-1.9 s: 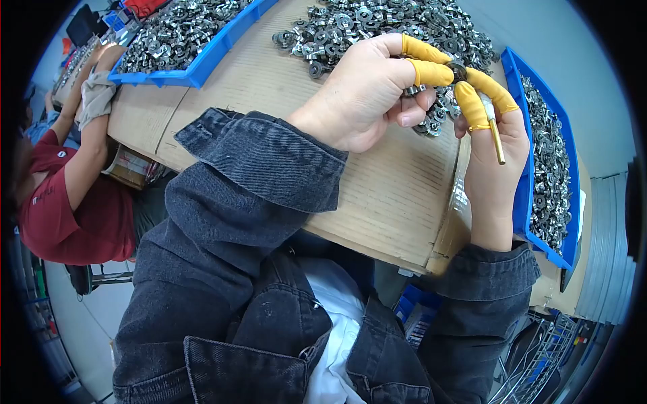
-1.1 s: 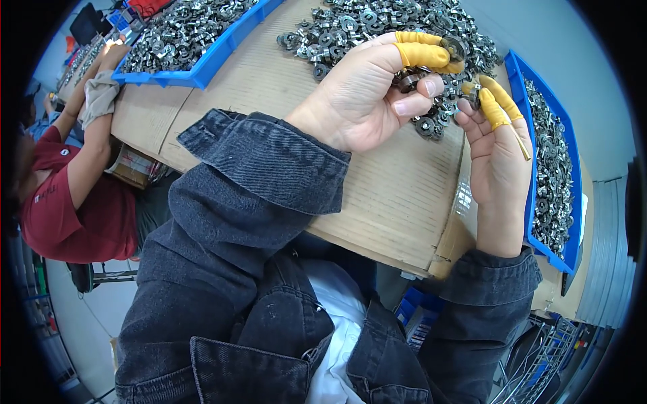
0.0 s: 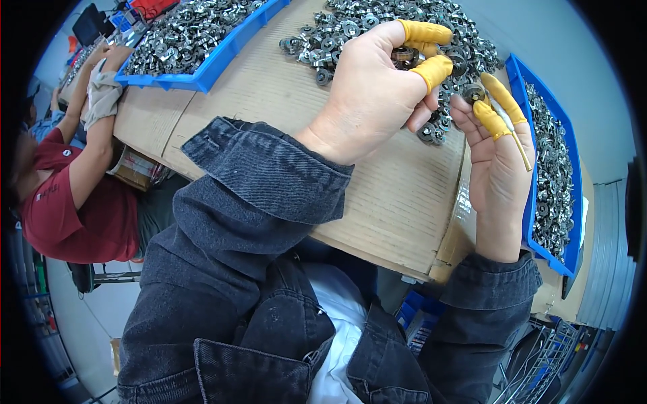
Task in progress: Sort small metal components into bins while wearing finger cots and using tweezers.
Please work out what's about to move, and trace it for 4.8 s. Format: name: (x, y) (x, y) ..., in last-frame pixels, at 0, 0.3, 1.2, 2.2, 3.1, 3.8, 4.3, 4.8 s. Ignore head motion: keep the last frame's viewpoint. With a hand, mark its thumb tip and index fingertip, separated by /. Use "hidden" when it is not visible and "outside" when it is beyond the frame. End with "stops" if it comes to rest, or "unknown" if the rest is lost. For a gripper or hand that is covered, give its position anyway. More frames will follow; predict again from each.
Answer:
brass-handled pointed tweezer tool: (512, 131) (514, 135) (482, 129) (499, 146) (503, 125) (491, 118) (500, 116) (499, 131)
small metal coil spring: (473, 94) (474, 94) (454, 59) (458, 62) (460, 60) (461, 67) (461, 60) (460, 61)
left hand: (438, 72)/(445, 45) (439, 75)/(445, 46) (438, 66)/(436, 51) stops
right hand: (489, 109)/(489, 86) (488, 112)/(489, 89) (469, 117)/(464, 96) (470, 122)/(488, 95) (516, 124)/(504, 86) (503, 125)/(491, 94) (517, 122)/(498, 86) (502, 127)/(492, 90)

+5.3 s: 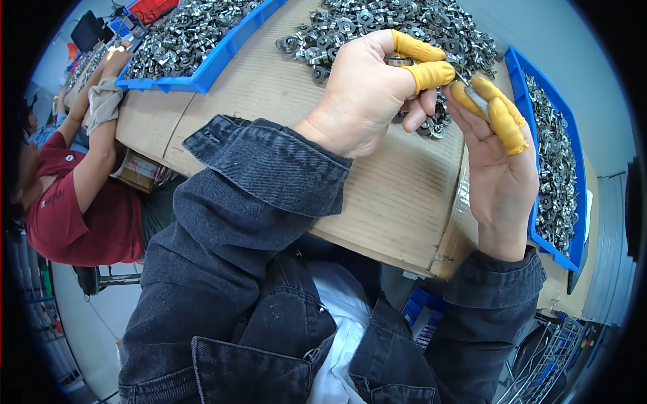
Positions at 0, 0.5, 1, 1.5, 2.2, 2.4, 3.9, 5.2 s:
brass-handled pointed tweezer tool: (485, 109) (497, 108) (502, 136) (486, 147) (497, 150) (485, 150) (502, 120) (506, 139)
small metal coil spring: (451, 64) (452, 51) (457, 55) (456, 64) (456, 61) (453, 66) (463, 57) (461, 58)
left hand: (436, 71)/(435, 61) (437, 58)/(433, 47) (440, 62)/(436, 48) (443, 71)/(439, 53) (440, 69)/(438, 52) (438, 71)/(436, 54) (447, 65)/(443, 49) (442, 68)/(440, 50)
right hand: (506, 116)/(486, 84) (508, 111)/(492, 76) (488, 121)/(487, 85) (467, 123)/(476, 92) (463, 124)/(479, 95) (458, 130)/(468, 98) (517, 123)/(501, 85) (497, 124)/(491, 90)

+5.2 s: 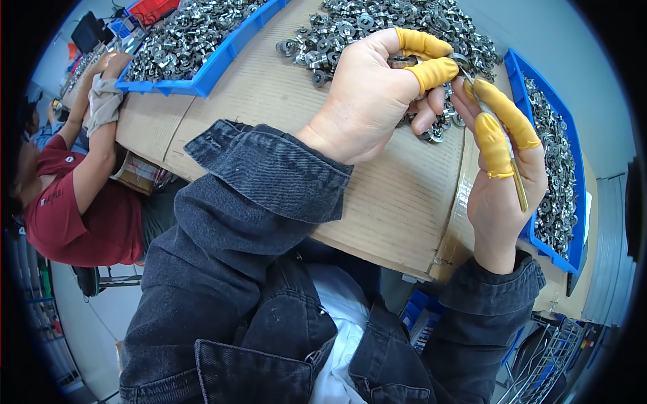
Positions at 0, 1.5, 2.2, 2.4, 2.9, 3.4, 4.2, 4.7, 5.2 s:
brass-handled pointed tweezer tool: (504, 143) (503, 150) (485, 114) (502, 118) (525, 136) (480, 131) (510, 129) (517, 137) (511, 142)
handful of metal coil springs: (403, 62) (406, 63) (402, 64) (402, 61) (403, 62) (414, 86) (404, 73) (419, 76) (423, 79)
small metal coil spring: (460, 62) (461, 62) (458, 65) (459, 60) (460, 60) (450, 51) hidden hidden hidden
small metal coil spring: hidden hidden hidden hidden hidden hidden (466, 96) (468, 83) (475, 81)
left hand: (441, 72)/(439, 54) (442, 72)/(443, 57) (446, 75)/(444, 56) (440, 69)/(439, 54) (439, 70)/(442, 54) (423, 55)/(430, 41) (432, 48)/(439, 41) (443, 92)/(452, 79) (447, 97)/(456, 83)
right hand: (496, 128)/(490, 94) (482, 126)/(493, 98) (498, 123)/(491, 95) (517, 127)/(512, 95) (529, 131)/(520, 102) (467, 134)/(471, 119) (481, 109)/(479, 92) (490, 107)/(483, 83) (484, 113)/(487, 89)

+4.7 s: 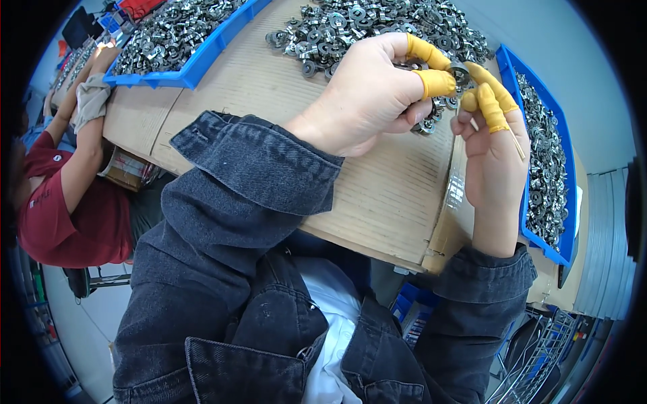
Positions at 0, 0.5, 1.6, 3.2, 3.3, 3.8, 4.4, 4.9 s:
brass-handled pointed tweezer tool: (508, 128) (502, 133) (465, 116) (467, 130) (469, 130) (492, 117) (495, 123) (496, 128)
handful of metal coil springs: (409, 67) (414, 69) (408, 90) (395, 49) (397, 76) (391, 73) (407, 68) (403, 66)
small metal coil spring: (459, 74) (466, 72) (455, 58) hidden hidden hidden hidden hidden
small metal coil spring: hidden hidden hidden hidden hidden (456, 106) (453, 76) (459, 75)
left hand: (434, 82)/(443, 70) (438, 87)/(447, 73) (425, 66)/(435, 53) (414, 58)/(428, 43) (406, 52)/(421, 40) (408, 51)/(426, 50) (435, 91)/(440, 69) (431, 86)/(437, 65)
right hand: (481, 98)/(475, 74) (476, 103)/(478, 81) (453, 109)/(456, 94) (452, 130)/(461, 121) (453, 129)/(461, 120) (467, 108)/(468, 95) (470, 99)/(476, 78) (464, 100)/(471, 79)

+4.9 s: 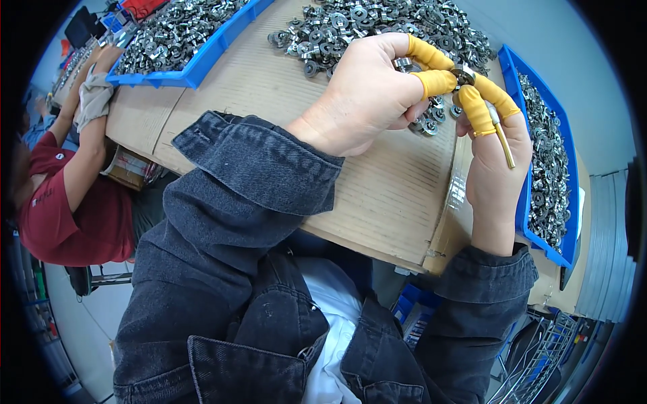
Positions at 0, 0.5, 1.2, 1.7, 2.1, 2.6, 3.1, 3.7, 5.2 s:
brass-handled pointed tweezer tool: (498, 129) (502, 133) (497, 127) (502, 134) (503, 132) (495, 130) (463, 126) (470, 124) (500, 130)
handful of metal coil springs: (405, 67) (413, 67) (405, 81) (406, 77) (406, 67) (415, 74) (399, 80) (398, 80) (404, 63)
small metal coil spring: (462, 76) (467, 75) (453, 70) (460, 75) (463, 75) (458, 80) (445, 47) (448, 42) hidden
left hand: (433, 87)/(440, 66) (441, 88)/(450, 72) (434, 84)/(441, 71) (444, 86)/(446, 72) (443, 87)/(446, 70) (437, 77)/(446, 54) (419, 59)/(426, 44) (415, 53)/(424, 34) (438, 78)/(446, 69)
right hand: (467, 101)/(474, 80) (472, 102)/(476, 79) (465, 103)/(473, 82) (468, 104)/(480, 82) (473, 102)/(478, 81) (470, 99)/(476, 81) (445, 120)/(455, 109) (452, 118)/(459, 111) (470, 100)/(472, 81)

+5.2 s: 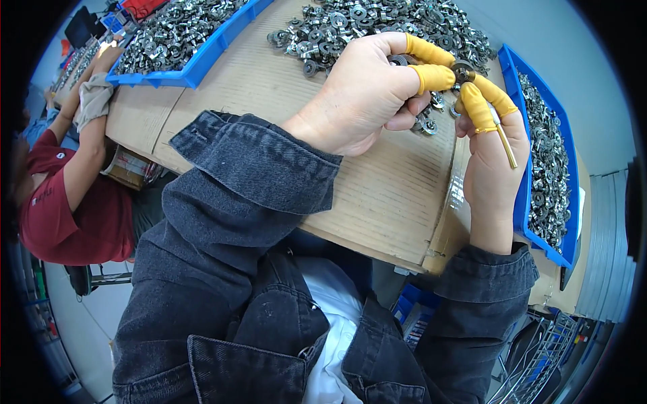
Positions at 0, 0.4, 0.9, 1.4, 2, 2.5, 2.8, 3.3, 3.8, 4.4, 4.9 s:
brass-handled pointed tweezer tool: (499, 129) (499, 130) (498, 127) (496, 118) (490, 136) (492, 123) (496, 137) (490, 121) (489, 143) (509, 138) (472, 100)
handful of metal coil springs: (403, 63) (403, 90) (408, 91) (406, 83) (396, 54) (397, 50) (396, 51) (396, 50) (398, 58) (400, 68) (404, 84)
small metal coil spring: (462, 72) (462, 74) (464, 73) (450, 55) (449, 57) (452, 54) (453, 56) (452, 55) (449, 55) (447, 54) (448, 46)
left hand: (437, 77)/(445, 68) (422, 61)/(430, 52) (431, 76)/(443, 68) (428, 63)/(435, 53) stops
right hand: (469, 99)/(471, 81) (469, 100)/(472, 81) (468, 102)/(470, 86) (483, 106)/(492, 75) (466, 117)/(483, 87) (488, 114)/(487, 84) (482, 116)/(485, 85) (485, 116)/(483, 84) (470, 120)/(475, 88) (500, 115)/(503, 86) (458, 87)/(461, 65)

